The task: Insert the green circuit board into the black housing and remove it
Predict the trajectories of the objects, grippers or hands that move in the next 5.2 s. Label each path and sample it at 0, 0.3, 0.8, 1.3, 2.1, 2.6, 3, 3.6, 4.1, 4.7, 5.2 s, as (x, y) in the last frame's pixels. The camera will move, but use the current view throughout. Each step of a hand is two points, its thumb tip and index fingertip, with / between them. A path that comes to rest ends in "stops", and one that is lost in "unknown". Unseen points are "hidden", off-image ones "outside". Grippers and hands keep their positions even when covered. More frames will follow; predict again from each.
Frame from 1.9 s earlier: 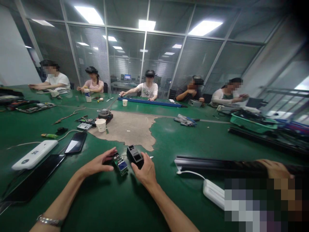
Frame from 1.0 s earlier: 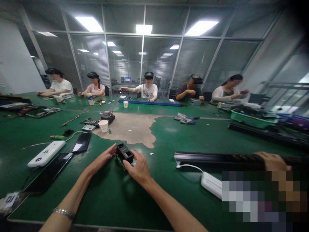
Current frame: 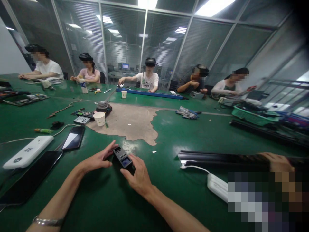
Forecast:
black plastic housing: (123, 159) (134, 145) (138, 150) (138, 149) (121, 152) (121, 156) (122, 151) (136, 147) (136, 147) (138, 146) (125, 146)
green circuit board with blue display: (122, 161) (122, 161) (122, 161) (123, 158) hidden hidden hidden (122, 156) (122, 155) (122, 151) (119, 155)
left hand: (112, 163)/(116, 141) (115, 165)/(115, 140) (127, 176)/(118, 140) (126, 168)/(117, 139) (112, 158)/(112, 137) (115, 157)/(116, 138) (114, 157)/(114, 137) (126, 171)/(115, 138) (124, 162)/(113, 135) (123, 158)/(115, 135) (115, 156)/(112, 135)
right hand: (123, 171)/(128, 155) (136, 156)/(140, 145) (138, 160)/(143, 148) (138, 158)/(142, 148) (119, 161)/(124, 154) (120, 169)/(126, 153) (123, 165)/(128, 150) (137, 156)/(140, 146) (136, 156)/(140, 146) (138, 153)/(140, 146) (124, 153)/(127, 145)

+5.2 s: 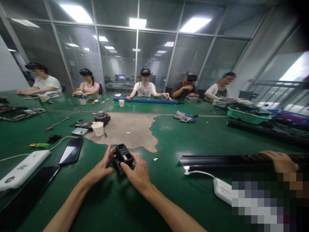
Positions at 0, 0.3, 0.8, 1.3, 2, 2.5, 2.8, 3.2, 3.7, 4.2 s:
black plastic housing: (124, 155) (118, 155) (119, 162) (123, 160) (140, 152) (141, 156) (141, 153) (122, 153) (123, 159) (126, 151)
green circuit board with blue display: (118, 166) hidden hidden hidden (124, 161) stops
left hand: (115, 167)/(111, 145) (111, 168)/(110, 145) (112, 162)/(113, 145) (118, 143)/(124, 146) (113, 144)/(118, 143) (114, 145)/(119, 144) (110, 144)/(117, 143) (109, 144)/(117, 143) (114, 146)/(118, 144) (110, 145)/(116, 143)
right hand: (124, 163)/(126, 154) (117, 164)/(121, 156) (119, 172)/(123, 160) (121, 171)/(127, 157) (139, 157)/(141, 149) (140, 165)/(147, 151) (141, 161)/(144, 151) (121, 165)/(126, 152) (122, 171)/(128, 154) (127, 161)/(130, 149)

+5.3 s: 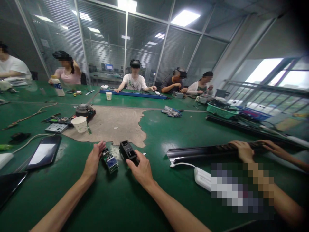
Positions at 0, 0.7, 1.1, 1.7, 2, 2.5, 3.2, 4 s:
black plastic housing: (128, 153) (110, 159) (110, 159) (122, 141) (129, 151) (130, 154) (113, 153) (110, 160)
left hand: (96, 144)/(104, 142) (95, 144)/(103, 142) (96, 145)/(105, 143) (93, 144)/(103, 141) (93, 144)/(103, 142) (94, 143)/(104, 141) (90, 144)/(102, 141) (89, 145)/(104, 141)
right hand: (129, 160)/(132, 150) (108, 170)/(114, 155) (109, 175)/(117, 155) (123, 153)/(126, 142) (130, 159)/(132, 148) (129, 163)/(137, 148) (113, 164)/(118, 151) (108, 173)/(115, 159)

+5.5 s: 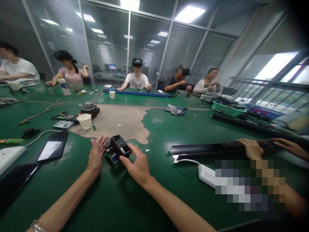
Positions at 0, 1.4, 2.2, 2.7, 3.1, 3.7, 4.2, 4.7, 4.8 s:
black plastic housing: (120, 147) (114, 150) (129, 148) (123, 143) (116, 150) (114, 153) (115, 155) (131, 140) (131, 145)
left hand: (92, 139)/(104, 135) (93, 140)/(93, 133) (94, 140)/(94, 133) (94, 140)/(94, 133) (94, 140)/(98, 133) (96, 141)/(105, 134) (99, 140)/(105, 135) (99, 140)/(101, 136) (100, 140)/(102, 136)
right hand: (122, 157)/(126, 145) (115, 163)/(119, 150) (129, 157)/(136, 146) (126, 151)/(128, 143) (117, 159)/(121, 149) (113, 163)/(118, 152) (112, 169)/(120, 156) (132, 148)/(133, 142) (133, 151)/(135, 146)

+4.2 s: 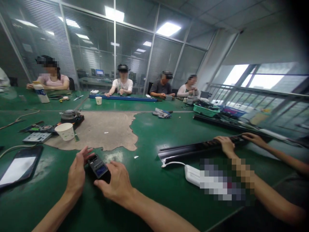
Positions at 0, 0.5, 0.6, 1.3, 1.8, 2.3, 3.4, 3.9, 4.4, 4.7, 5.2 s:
black plastic housing: (98, 168) (115, 149) (116, 155) (117, 160) (116, 155) (98, 164) (101, 168) (114, 151) (123, 157) (120, 160) (120, 160)
left hand: (79, 153)/(88, 147) (80, 153)/(83, 147) (80, 153)/(84, 148) (82, 153)/(87, 147) (81, 152)/(88, 146) (78, 152)/(89, 147) (82, 153)/(90, 146) (85, 153)/(87, 145) (108, 182)/(100, 149) (106, 180)/(99, 148) (102, 173)/(93, 145)
right hand: (95, 185)/(105, 168) (116, 158)/(118, 151) (119, 161)/(120, 155) (116, 172)/(125, 153) (117, 165)/(120, 155) (96, 178)/(104, 164) (97, 182)/(106, 167) (115, 159)/(116, 154) (124, 163)/(126, 159) (119, 168)/(125, 159) (117, 171)/(126, 156)

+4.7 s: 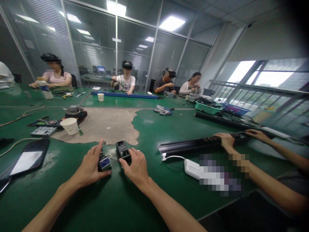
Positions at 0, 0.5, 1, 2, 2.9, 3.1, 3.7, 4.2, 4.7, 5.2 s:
black plastic housing: (123, 152) (123, 152) (110, 151) (101, 156) (102, 152) (114, 142) (122, 152) (122, 151) (102, 154) (99, 160)
left hand: (110, 170)/(103, 140) (106, 163)/(97, 138) (72, 142)/(80, 134) (80, 143)/(92, 137) (86, 144)/(88, 136) (104, 159)/(96, 138) (109, 169)/(103, 140) (96, 151)/(86, 134) (80, 145)/(79, 134) (82, 146)/(83, 135)
right hand: (122, 159)/(127, 151) (120, 162)/(128, 149) (112, 157)/(113, 151) (98, 167)/(105, 159) (101, 161)/(108, 149) (113, 152)/(117, 142) (121, 162)/(126, 150) (120, 159)/(124, 149) (98, 166)/(107, 151) (95, 173)/(104, 154)

